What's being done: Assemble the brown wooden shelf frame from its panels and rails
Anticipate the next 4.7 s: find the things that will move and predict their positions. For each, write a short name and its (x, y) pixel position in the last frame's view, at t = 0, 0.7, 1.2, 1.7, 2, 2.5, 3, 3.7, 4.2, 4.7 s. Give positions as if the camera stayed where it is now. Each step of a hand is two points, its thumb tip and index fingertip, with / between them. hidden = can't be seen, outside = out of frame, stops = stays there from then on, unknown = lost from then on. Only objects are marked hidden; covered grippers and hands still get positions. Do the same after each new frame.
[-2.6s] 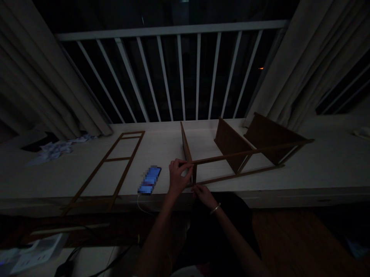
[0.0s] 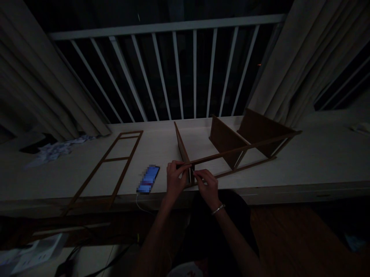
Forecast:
left hand: (187, 170)/(191, 165) (187, 170)/(191, 166) (185, 169)/(188, 166) (185, 168)/(187, 163) (184, 168)/(188, 162) (183, 168)/(188, 162) (183, 167)/(188, 162) (178, 169)/(187, 163) (181, 172)/(187, 159) (184, 167)/(187, 159)
right hand: (197, 176)/(193, 174) (195, 176)/(191, 173) (195, 174)/(191, 173) (193, 173)/(191, 173) (191, 174)/(191, 172) (190, 173)/(191, 170) (192, 175)/(187, 170) (191, 175)/(188, 171) (191, 172)/(189, 171) (192, 172)/(195, 168)

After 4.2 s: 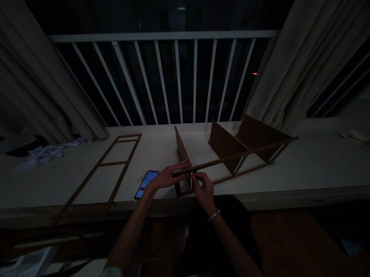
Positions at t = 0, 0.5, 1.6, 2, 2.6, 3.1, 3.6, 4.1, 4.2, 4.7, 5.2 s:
small metal hex key: (192, 175) (198, 174) (196, 175) (192, 177) (188, 178) (194, 174) (202, 171) (198, 169) (199, 169) (196, 175) (193, 176)
right hand: (196, 178)/(193, 176) (196, 178)/(199, 173) (198, 179)/(197, 176) (196, 179)/(198, 176) (195, 179)/(193, 175) (195, 177)/(194, 176) (198, 176)/(202, 170) (199, 179)/(197, 173) (199, 178)/(197, 173) (198, 179)/(198, 178) (196, 179)/(195, 177)

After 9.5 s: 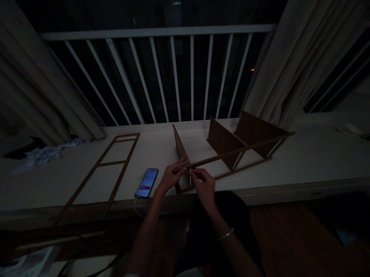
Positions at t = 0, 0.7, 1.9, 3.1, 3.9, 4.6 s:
right hand: (193, 174)/(192, 173) (196, 172)/(199, 171) (194, 175)/(195, 172) (194, 171)/(193, 170) (200, 173)/(201, 169) (193, 179)/(190, 176)

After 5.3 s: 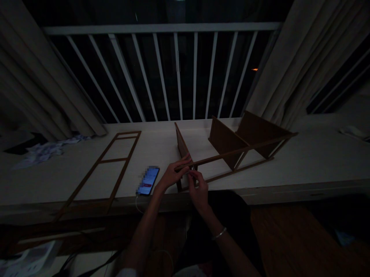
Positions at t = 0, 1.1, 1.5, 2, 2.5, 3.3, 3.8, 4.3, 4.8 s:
brown wooden shelf frame with three panels: (228, 154) (227, 155) (226, 155) (227, 155) (227, 157) (233, 157) (238, 156) (238, 153) (224, 155)
small metal hex key: (188, 172) (196, 171) (198, 171) (198, 171) (192, 170) (192, 169) (199, 184) (201, 186) (192, 203)
left hand: (189, 169)/(192, 160) (180, 162)/(190, 160) (180, 162)/(191, 160) (180, 162)/(191, 161) (184, 168)/(190, 161) (186, 170)/(190, 162) (188, 169)/(192, 163) (188, 166)/(192, 160) (170, 177)/(174, 171)
right hand: (191, 177)/(190, 173) (202, 168)/(204, 165) (198, 173)/(202, 165) (198, 173)/(200, 171) (193, 173)/(193, 173) (194, 171)/(194, 175) (200, 185)/(199, 188) (203, 185)/(202, 192) (194, 199)/(194, 206)

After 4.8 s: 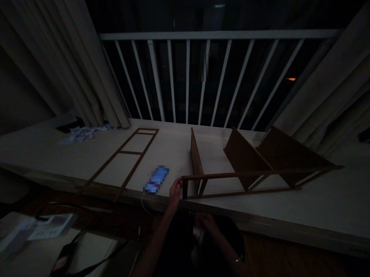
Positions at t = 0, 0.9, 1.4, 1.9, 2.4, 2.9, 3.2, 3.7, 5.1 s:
left hand: (178, 183)/(183, 178) (185, 193)/(188, 201) (182, 196)/(185, 204) (181, 197)/(184, 205) stops
right hand: (198, 212)/(197, 219) (201, 226)/(197, 227) (196, 211)/(193, 213) (195, 209)/(192, 209) (195, 210)/(191, 208) (197, 213)/(194, 211) stops

